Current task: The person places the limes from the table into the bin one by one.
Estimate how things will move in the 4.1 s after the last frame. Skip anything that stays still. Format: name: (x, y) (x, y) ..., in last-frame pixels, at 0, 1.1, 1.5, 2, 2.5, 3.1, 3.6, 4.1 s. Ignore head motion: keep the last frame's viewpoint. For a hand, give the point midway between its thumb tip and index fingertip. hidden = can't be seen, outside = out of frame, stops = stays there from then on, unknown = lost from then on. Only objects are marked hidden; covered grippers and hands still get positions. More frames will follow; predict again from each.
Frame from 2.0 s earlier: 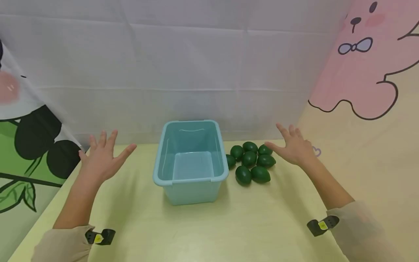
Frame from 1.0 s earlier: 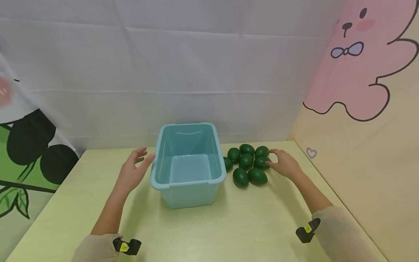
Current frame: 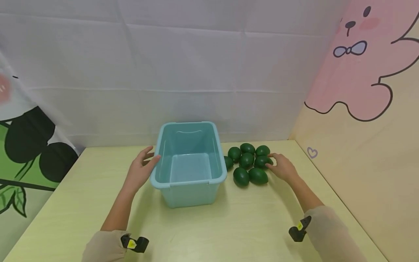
dark green lime: (263, 162) (263, 162) (262, 162) (263, 161) (263, 162) (267, 161) (269, 157) (269, 150)
right hand: (261, 159) (258, 159) (257, 159) (257, 159) (258, 159) (261, 158) (261, 154) (260, 149)

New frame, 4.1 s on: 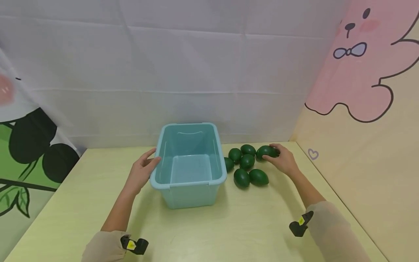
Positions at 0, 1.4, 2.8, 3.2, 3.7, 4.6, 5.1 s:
dark green lime: (270, 151) (257, 144) (245, 137) (242, 136) (236, 136) (227, 137) (220, 140)
right hand: (260, 150) (249, 142) (238, 136) (235, 135) (230, 134) (220, 136) (212, 138)

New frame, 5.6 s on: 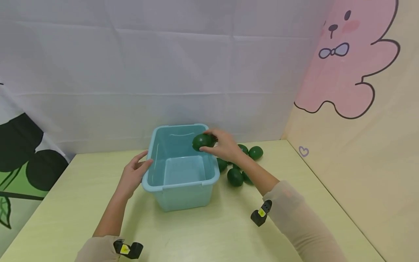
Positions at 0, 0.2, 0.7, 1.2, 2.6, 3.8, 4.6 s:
dark green lime: (204, 143) (197, 145) (189, 151) (182, 156) (171, 184) hidden hidden
right hand: (196, 142) (190, 144) (181, 150) (174, 155) (162, 168) (171, 158) (182, 152)

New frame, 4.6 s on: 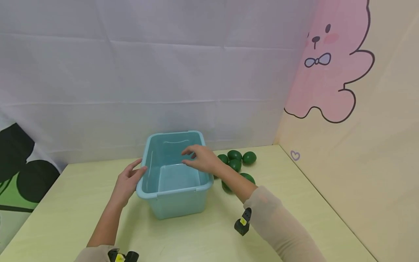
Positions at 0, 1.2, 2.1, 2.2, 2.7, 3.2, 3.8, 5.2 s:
dark green lime: (247, 180) (247, 180) (247, 180) (247, 180) (247, 180) (246, 179) (245, 183) (238, 155)
right hand: (176, 159) (198, 154) (225, 162) (227, 164) (235, 170) (239, 173) (238, 177) (229, 151)

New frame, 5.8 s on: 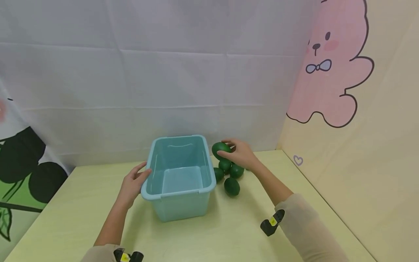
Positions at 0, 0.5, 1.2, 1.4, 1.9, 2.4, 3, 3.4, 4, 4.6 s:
dark green lime: (221, 151) (211, 154) (195, 159) (192, 161) (185, 165) (179, 169) (176, 173) (178, 174) (179, 176) (182, 175)
right hand: (214, 147) (202, 149) (186, 155) (183, 156) (176, 160) (171, 164) (167, 168) (167, 169) stops

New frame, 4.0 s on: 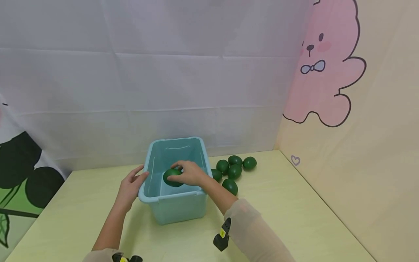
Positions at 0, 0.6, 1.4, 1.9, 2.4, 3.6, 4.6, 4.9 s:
right hand: (164, 173) (163, 174) (166, 169) (170, 164) (181, 153) (227, 147) (245, 152) (246, 153)

